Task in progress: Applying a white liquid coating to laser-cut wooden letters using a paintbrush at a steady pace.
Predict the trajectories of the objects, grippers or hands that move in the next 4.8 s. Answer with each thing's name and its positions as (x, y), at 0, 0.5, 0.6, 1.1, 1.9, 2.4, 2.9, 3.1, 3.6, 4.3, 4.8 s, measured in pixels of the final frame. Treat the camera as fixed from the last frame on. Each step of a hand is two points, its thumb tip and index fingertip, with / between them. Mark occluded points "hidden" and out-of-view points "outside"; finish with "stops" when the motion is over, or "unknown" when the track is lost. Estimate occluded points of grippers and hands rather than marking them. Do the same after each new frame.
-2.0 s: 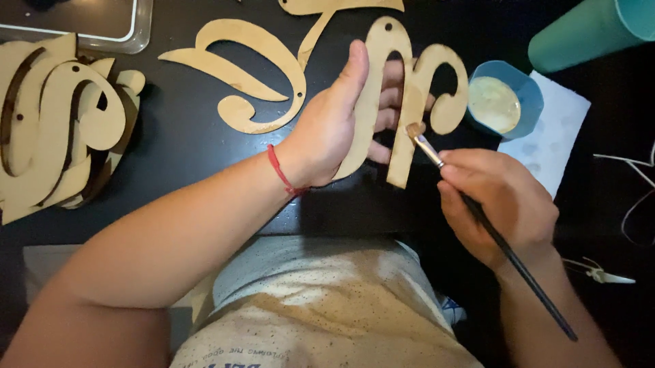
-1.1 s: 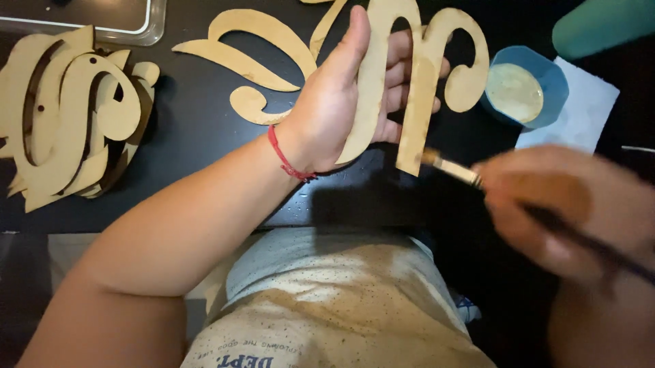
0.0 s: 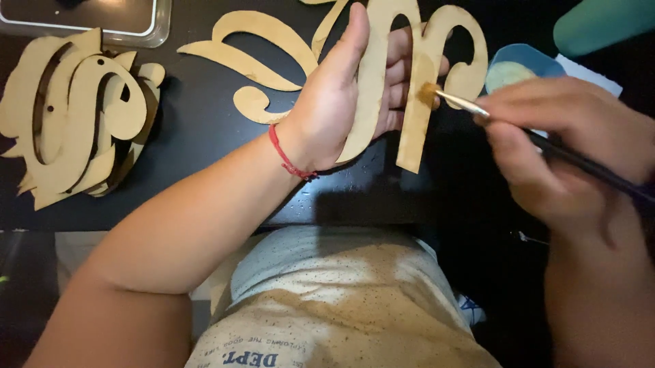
wooden script letter N: (423, 78) (420, 74) (418, 75) (430, 92) (434, 98) (439, 103) (435, 105) (438, 104) (441, 109) (438, 106) (436, 106)
black-handled paintbrush: (542, 143) (535, 169) (524, 197) (575, 92) (619, 97) outside (632, 137) outside outside outside outside
left hand: (353, 11)/(447, 34) (349, 11)/(441, 32) (347, 11)/(441, 29) (366, 24)/(450, 55) (371, 25)/(433, 67) (374, 31)/(431, 76) (374, 30)/(426, 77) (375, 32)/(431, 78) (379, 32)/(441, 79) (375, 33)/(427, 80) (374, 30)/(431, 76)
right hand: (488, 132)/(476, 126) (469, 152)/(461, 153) (456, 179)/(450, 178) (489, 70)/(485, 81) (518, 74)/(524, 83) (553, 74)/(576, 71) (517, 101)/(533, 100) (540, 90)/(565, 97) (547, 85)/(572, 91) (588, 129)/(601, 145) (555, 174)/(560, 171)

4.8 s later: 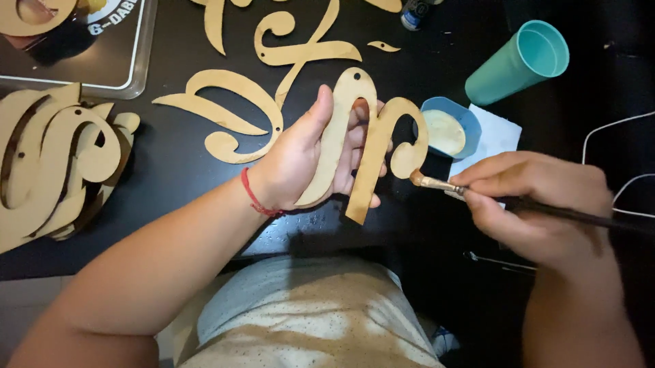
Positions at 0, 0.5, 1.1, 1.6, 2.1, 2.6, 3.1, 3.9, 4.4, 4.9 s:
wooden script letter N: (375, 143) (377, 146) (376, 146) (376, 146) (378, 149) (377, 148) (379, 149) (381, 155) (385, 160) (380, 153)
black-handled paintbrush: (532, 205) (527, 198) (514, 182) (510, 184) (516, 205) (520, 212) (544, 174) (542, 157) (526, 149) (504, 189)
left hand: (323, 88)/(369, 121) (324, 91)/(381, 118) (322, 90)/(376, 120) (325, 91)/(379, 119) (327, 93)/(371, 126) (324, 91)/(371, 124) (325, 91)/(387, 119) (333, 95)/(375, 133) (337, 100)/(377, 138) (331, 95)/(382, 128)
right hand: (464, 190)/(467, 188) (452, 180)/(459, 181) (456, 161)/(464, 172) (449, 161)/(453, 169) (450, 177)/(455, 186) (462, 187)/(463, 191) (501, 163)/(502, 164) (484, 143)/(498, 146) (464, 134)/(472, 136) (436, 157)/(438, 167)

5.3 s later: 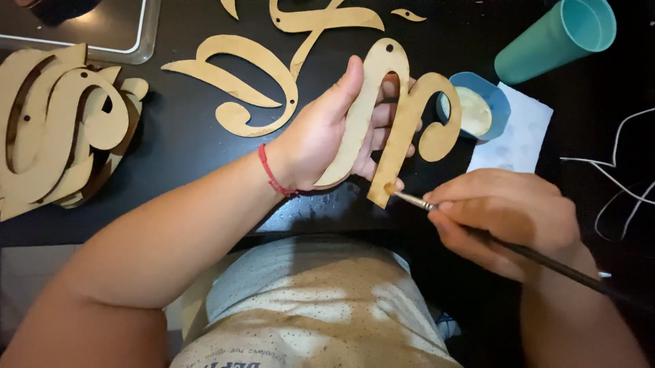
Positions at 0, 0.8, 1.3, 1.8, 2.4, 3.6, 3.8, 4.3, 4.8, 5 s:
wooden script letter N: (404, 126) (402, 122) (404, 129) (406, 132) (404, 127) (406, 123) (406, 123) (401, 122) (408, 139) (408, 138)
black-handled paintbrush: (507, 245) (498, 247) (510, 186) (577, 148) (549, 205) (535, 225) (552, 206) (537, 224) (537, 233) (538, 235)
left hand: (353, 59)/(409, 96) (351, 59)/(412, 94) (356, 65)/(400, 107) (362, 76)/(427, 106) (362, 81)/(425, 101) (350, 63)/(400, 99) (350, 62)/(406, 97) (347, 59)/(404, 92) (373, 74)/(413, 119) (372, 74)/(414, 117)
right hand: (430, 215)/(438, 215) (424, 217)/(430, 216) (441, 146)/(447, 162) (552, 139)/(546, 139) (474, 166)/(477, 177) (471, 187)/(478, 185) (487, 166)/(493, 169) (485, 185)/(487, 183) (485, 191)/(489, 197) (494, 196)/(497, 202)

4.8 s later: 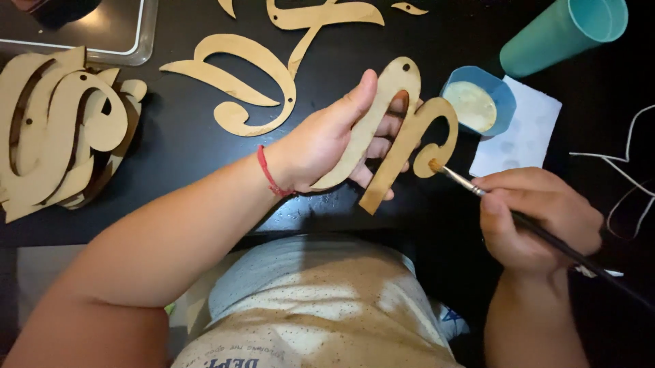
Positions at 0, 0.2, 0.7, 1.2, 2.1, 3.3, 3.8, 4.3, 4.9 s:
wooden script letter N: (405, 138) (406, 137) (404, 130) (405, 142) (409, 156) (376, 170) (379, 173) (361, 163) (358, 163)
black-handled paintbrush: (540, 234) (542, 236) (562, 205) (531, 181) (539, 173) (553, 111) (546, 117) (502, 167) (495, 161)
left hand: (368, 73)/(411, 117) (367, 72)/(412, 116) (356, 61)/(401, 107) (355, 65)/(413, 114) (377, 90)/(429, 133) (392, 133)/(371, 141) (366, 197)/(387, 121) (344, 177)/(347, 139) (335, 170)/(343, 135)
right hand: (486, 191)/(490, 197) (495, 196)/(499, 202) (555, 215)/(555, 181) (479, 162)/(478, 154) (457, 145)/(456, 142) (523, 100)/(518, 103) (524, 107)/(521, 115) (448, 151)/(448, 152) (442, 147)/(441, 145)

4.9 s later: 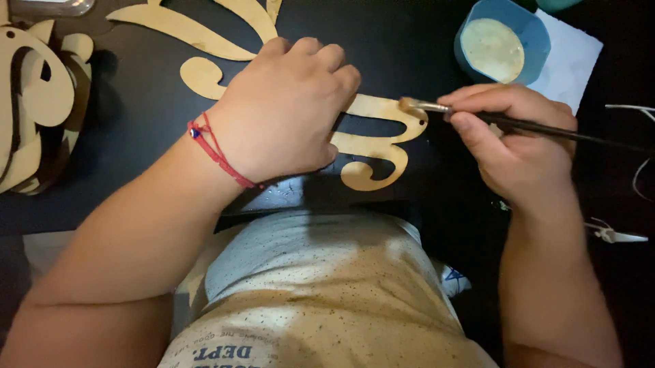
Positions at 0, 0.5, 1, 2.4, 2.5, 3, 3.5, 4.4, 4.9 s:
wooden script letter N: (353, 131) (384, 135) (416, 19) (273, 107) (272, 108) (278, 116) (274, 113) (291, 128) (283, 145)
black-handled paintbrush: (522, 125) (522, 174) hidden (490, 219) (476, 236) (437, 282) (445, 289) (500, 191) (491, 263)
left hand: (327, 141)/(335, 98) (348, 120)/(409, 70) outside outside outside outside/(419, 9) outside/(417, 2) outside/(432, 29) outside/(438, 52)
right hand: (455, 108)/(453, 106) (469, 139)/(487, 143) (482, 119)/(508, 110) (451, 189)/(411, 175) (434, 217)/(398, 205) (394, 257)/(350, 246) (409, 259)/(373, 250) (456, 154)/(414, 147) (418, 239)/(393, 217)

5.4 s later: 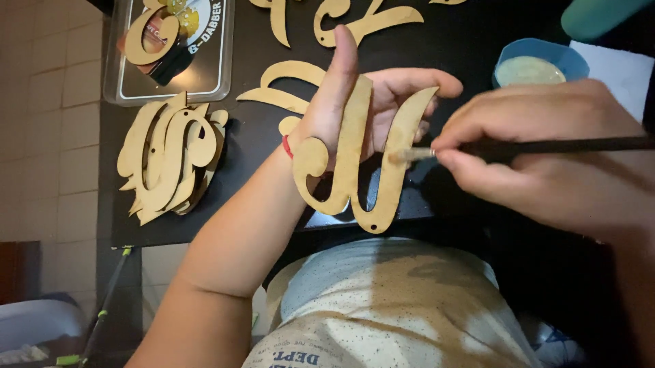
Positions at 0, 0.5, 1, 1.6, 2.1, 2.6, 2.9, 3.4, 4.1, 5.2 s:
black-handled paintbrush: (522, 147) (415, 198) (545, 182) (550, 147) (555, 162) (563, 160) (572, 173) (584, 176) (588, 155) (559, 199)
left hand: (339, 28)/(458, 86) (333, 29)/(453, 81) (336, 26)/(453, 77) (335, 27)/(456, 81) (333, 30)/(458, 80) (335, 30)/(459, 75) (330, 30)/(459, 77) (327, 27)/(459, 58) (331, 32)/(448, 28) (336, 33)/(452, 29)
right hand: (446, 149)/(444, 154) (448, 231)/(418, 206) (455, 164)/(452, 159) (452, 118)/(467, 140) (446, 147)/(456, 156) (452, 124)/(457, 134) (458, 138)/(455, 135) (474, 131)/(466, 118) (479, 114)/(478, 109) (459, 161)/(458, 154)

